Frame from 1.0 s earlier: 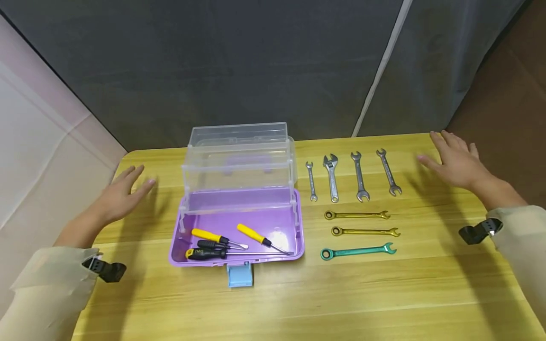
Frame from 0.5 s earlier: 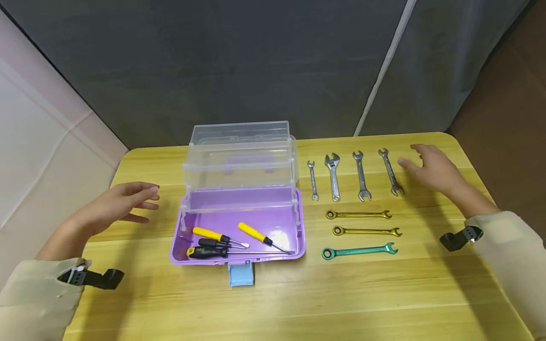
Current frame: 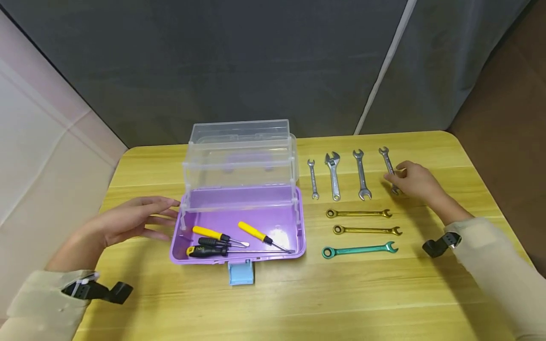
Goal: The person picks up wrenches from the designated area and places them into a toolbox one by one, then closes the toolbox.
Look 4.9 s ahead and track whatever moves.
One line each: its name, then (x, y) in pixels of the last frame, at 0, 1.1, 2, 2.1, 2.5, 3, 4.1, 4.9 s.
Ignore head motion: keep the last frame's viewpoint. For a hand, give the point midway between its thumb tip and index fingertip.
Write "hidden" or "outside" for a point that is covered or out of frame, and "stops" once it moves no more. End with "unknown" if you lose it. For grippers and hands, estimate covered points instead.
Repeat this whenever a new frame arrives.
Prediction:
silver open-end wrench: (390, 170) (388, 170) (398, 160) (399, 159) (398, 158) (397, 157) (379, 133) (341, 111)
left hand: (167, 206) (172, 219) stops
right hand: (378, 172) (379, 187) (387, 165) (388, 163) (391, 162) (389, 159) (372, 136) (337, 114)

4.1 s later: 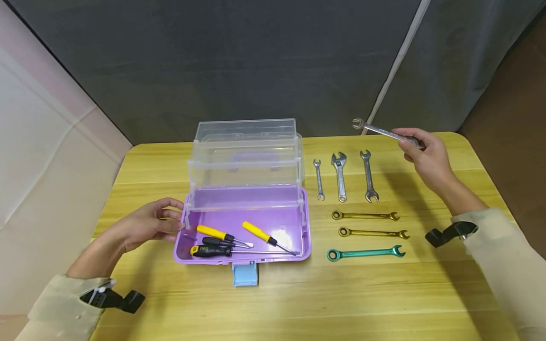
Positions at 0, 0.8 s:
silver open-end wrench: (388, 134) (350, 111)
right hand: (381, 136) (346, 114)

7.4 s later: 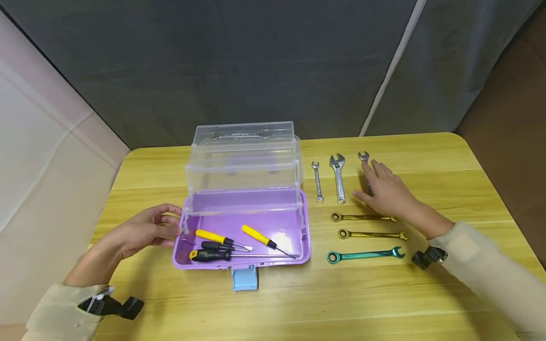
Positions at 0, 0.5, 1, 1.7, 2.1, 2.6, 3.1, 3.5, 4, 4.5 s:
large silver open-end wrench: (367, 176) (368, 176) (376, 175) (376, 174) (376, 173) (381, 167) (383, 163) (384, 164) (383, 159) (378, 151)
right hand: (346, 177) (355, 191) (370, 185) (369, 190) (371, 184) (377, 170) (374, 169) (375, 167) (374, 164) (369, 156)

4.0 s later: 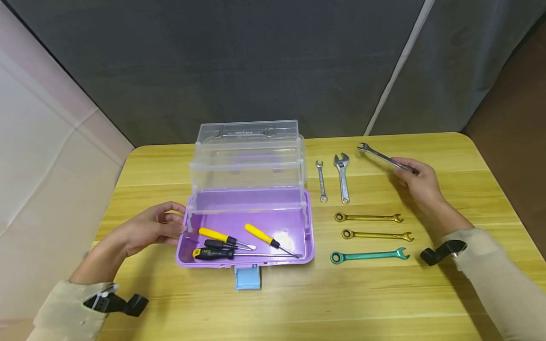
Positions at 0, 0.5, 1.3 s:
large silver open-end wrench: (388, 159) (384, 151) (367, 134)
right hand: (379, 164) (374, 156) (360, 138)

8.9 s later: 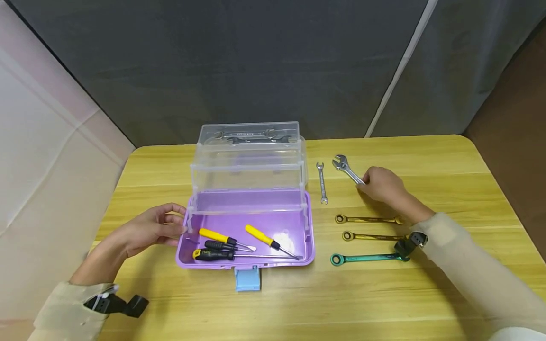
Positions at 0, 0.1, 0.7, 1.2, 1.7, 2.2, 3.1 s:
right hand: (348, 187) (348, 187) (349, 179) (349, 169) stops

